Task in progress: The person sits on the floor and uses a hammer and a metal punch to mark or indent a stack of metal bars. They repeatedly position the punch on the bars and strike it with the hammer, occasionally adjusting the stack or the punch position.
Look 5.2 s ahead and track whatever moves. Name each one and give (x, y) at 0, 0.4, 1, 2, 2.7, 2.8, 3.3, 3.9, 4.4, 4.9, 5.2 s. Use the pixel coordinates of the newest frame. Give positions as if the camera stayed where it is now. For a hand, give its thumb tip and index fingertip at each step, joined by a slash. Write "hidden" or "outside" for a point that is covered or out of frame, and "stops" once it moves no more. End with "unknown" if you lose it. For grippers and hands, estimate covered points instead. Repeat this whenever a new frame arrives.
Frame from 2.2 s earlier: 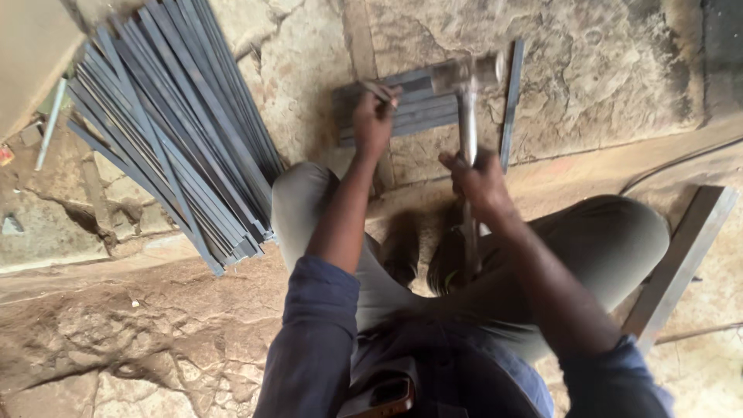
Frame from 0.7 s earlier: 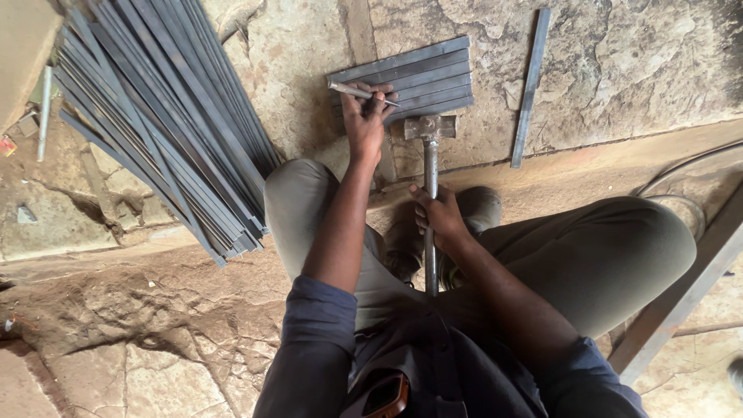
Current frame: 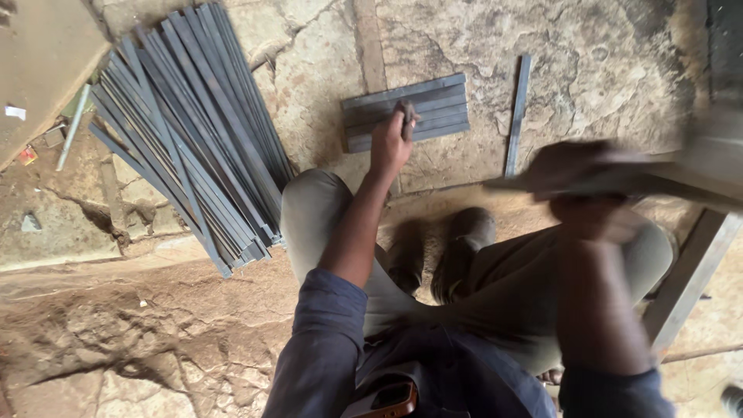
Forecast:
steel hammer with metal handle: (650, 176) (455, 121) (437, 191) (435, 189) (437, 191) (436, 191) (437, 194) (475, 168) (442, 130) (500, 163) (577, 88)
pointed metal punch: (407, 120) (405, 118) (365, 112) (373, 113) (375, 114) (375, 114) (377, 114) (401, 114) (409, 120) (342, 111) (365, 112)
left hand: (412, 119)/(409, 109) (410, 119)/(410, 110) (381, 110)/(372, 107) (388, 116)/(379, 109) (390, 118)/(382, 111) (390, 118)/(382, 110) (392, 118)/(384, 110) (409, 118)/(407, 110) (409, 124)/(411, 118) (356, 104)/(352, 104) (380, 116)/(381, 124)
right hand: (523, 174)/(521, 162) (443, 161)/(458, 162) (418, 192)/(427, 205) (414, 194)/(425, 207) (415, 193)/(426, 208) (416, 194)/(427, 208) (417, 194)/(427, 209) (464, 174)/(461, 187) (452, 150)/(468, 141) (487, 157)/(482, 160) (553, 110)/(595, 66)

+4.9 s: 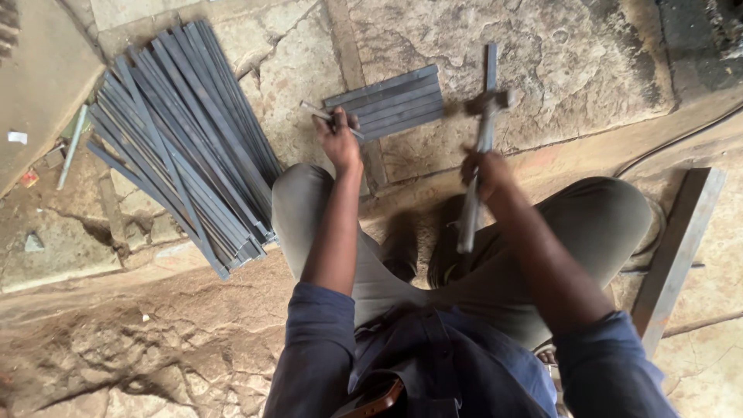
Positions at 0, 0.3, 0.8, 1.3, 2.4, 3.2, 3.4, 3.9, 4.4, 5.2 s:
steel hammer with metal handle: (481, 151) (542, 75) (559, 94) stops
pointed metal punch: (330, 118) (350, 116) (414, 151) (423, 159) (426, 180) (427, 180) (425, 180) (427, 178) (426, 179) (430, 195)
stack of short flat metal bars: (383, 107) (383, 107) (383, 107) (383, 107) (387, 111) (390, 123) (390, 127) stops
left hand: (341, 110)/(338, 111) (364, 118)/(366, 126) (424, 151)/(414, 148) (423, 150)/(418, 149) (380, 150)/(380, 100) (408, 146)/(373, 108) (405, 142)/(374, 119) (401, 148)/(374, 110) (401, 142)/(381, 108) (376, 139)/(404, 110)
right hand: (469, 148)/(465, 152) (525, 99)/(557, 56) (459, 156)/(460, 135) (425, 169)/(431, 158) (443, 191)/(442, 184) (447, 189)/(444, 185) (447, 189)/(444, 185) (447, 187)/(446, 184) (447, 188)/(446, 185) (453, 199)/(449, 199)

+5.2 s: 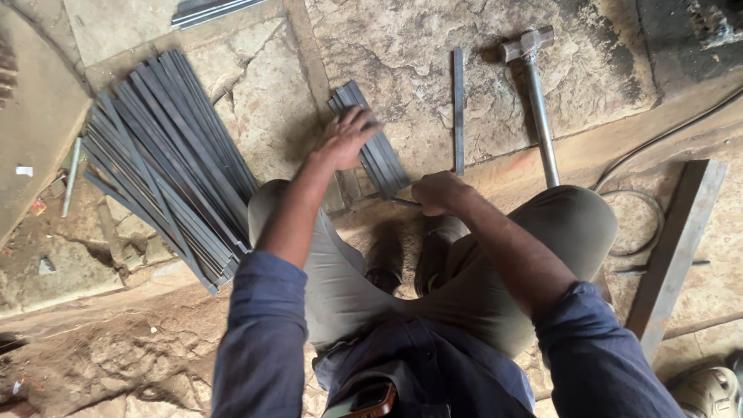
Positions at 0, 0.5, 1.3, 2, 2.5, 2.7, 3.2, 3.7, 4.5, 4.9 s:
pointed metal punch: (410, 202) (409, 203) (410, 201) (412, 201) (415, 201) (416, 202) (410, 207) (410, 208) (359, 117) (343, 103)
stack of short flat metal bars: (369, 139) (374, 145) (376, 132) (373, 130) (372, 130) (372, 128) (383, 133) stops
left hand: (355, 148)/(381, 118) (364, 165)/(374, 122) (374, 150)/(361, 120) (361, 142)/(356, 131) (362, 142)/(357, 130) (362, 139)/(360, 131) (358, 112)/(358, 104) (357, 117)/(363, 107) (355, 112)/(357, 113) (355, 102)/(338, 95)
right hand: (432, 205)/(429, 205) (432, 205)/(429, 207) (432, 203)/(429, 204) (435, 203)/(432, 203) (434, 204)/(433, 204) (434, 203)/(433, 203) (429, 208)/(429, 207) (430, 209)/(427, 207) (432, 151)/(428, 128) (569, 54)/(571, 51)

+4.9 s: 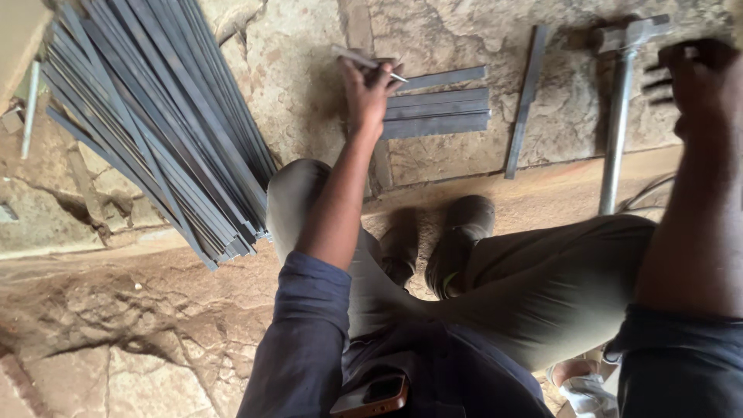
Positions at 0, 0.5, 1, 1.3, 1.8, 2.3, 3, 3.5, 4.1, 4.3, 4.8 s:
steel hammer with metal handle: (621, 100) (621, 100) (621, 100) (621, 100) (617, 102) (550, 89) (521, 118) (629, 125) (591, 109) (592, 112) (575, 116)
pointed metal punch: (369, 64) (375, 61) (375, 61) (376, 61) (391, 57) (404, 72) (374, 68) (377, 68) (382, 71) (383, 84) (368, 104)
short flat metal bar: (420, 81) (420, 81) (420, 81) (420, 81) (420, 81) (420, 81) (420, 81) (416, 91) (420, 91) (425, 98) (410, 96)
left hand: (385, 65)/(365, 53) (390, 65)/(371, 50) (393, 65)/(371, 49) (393, 66)/(370, 47) (405, 68)/(397, 52) (407, 73)/(408, 49) (385, 65)/(384, 59) (374, 90)/(365, 63) (369, 87)/(365, 68) (365, 101)/(369, 86) (373, 118)/(364, 105)
right hand: (661, 53)/(662, 48) (626, 89)/(633, 85) (626, 88)/(632, 83) (626, 91)/(633, 84) (602, 98)/(621, 104) (556, 82)/(549, 84) (531, 84)/(522, 115) (657, 107)/(655, 112) (628, 106)/(630, 129) (622, 108)/(628, 133) (572, 93)/(575, 101)

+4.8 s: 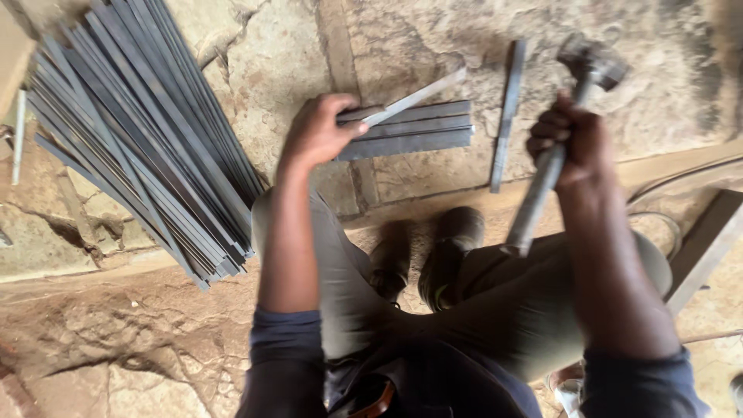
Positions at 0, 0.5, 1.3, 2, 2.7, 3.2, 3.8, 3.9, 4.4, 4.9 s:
steel hammer with metal handle: (563, 128) (540, 126) (563, 129) (564, 138) (551, 139) (549, 124) (573, 126) stops
pointed metal punch: (360, 114) (293, 153) (228, 190) (233, 205) (235, 200) (287, 175) (355, 101) (354, 100) (373, 90) (380, 97)
short flat metal bar: (402, 104) (396, 135) (378, 175) (382, 181) (375, 185) (386, 155) (400, 108) (400, 108) (410, 95) (413, 92)
left hand: (365, 128)/(356, 114) (315, 172)/(310, 169) (253, 214)/(254, 218) (254, 231)/(251, 228) (254, 219)/(245, 208) (302, 200)/(304, 178) (363, 112)/(353, 109) (364, 110)/(353, 103) (376, 101)/(372, 89) (380, 107)/(380, 92)
right hand: (564, 98)/(566, 106) (508, 120)/(512, 104) (501, 158)/(519, 128) (499, 161)/(519, 136) (495, 160)/(515, 133) (493, 128)/(511, 112) (565, 97)/(565, 97) stops

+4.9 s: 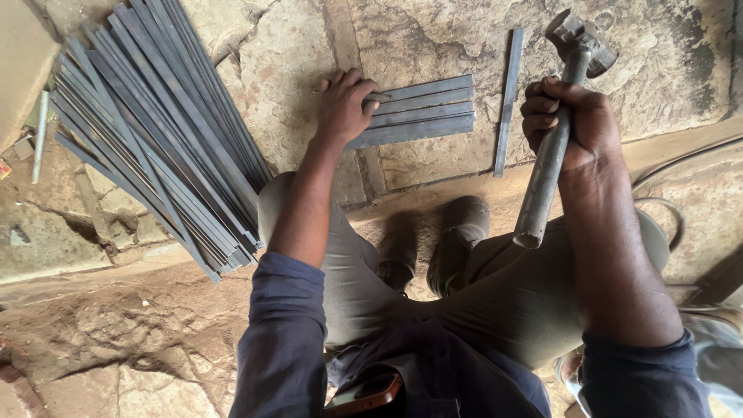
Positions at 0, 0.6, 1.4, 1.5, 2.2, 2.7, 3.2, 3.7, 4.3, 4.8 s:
steel hammer with metal handle: (563, 113) (561, 116) (560, 117) (561, 118) (560, 117) (558, 120) (558, 121) (541, 114) (502, 86) (518, 137)
pointed metal punch: (376, 98) (384, 131) (378, 96) (389, 101) (364, 77) (365, 76) (365, 76) (386, 74) (396, 87) (323, 58)
left hand: (377, 108)/(376, 93) (381, 144)/(378, 128) (389, 99)/(381, 91) (394, 110)/(387, 97) (375, 82)/(374, 73) (372, 76)/(356, 62) (375, 76)/(358, 63) (397, 82)/(393, 67) (405, 94)/(405, 82) (346, 65)/(342, 57)
right hand: (555, 85)/(553, 86) (551, 85)/(550, 87) (553, 89)/(553, 91) (553, 89)/(554, 92) (551, 91)/(552, 93) (548, 94)/(548, 97) (548, 95)/(549, 97) (516, 109)/(521, 115) (479, 127)/(472, 132) (501, 123)/(495, 126)

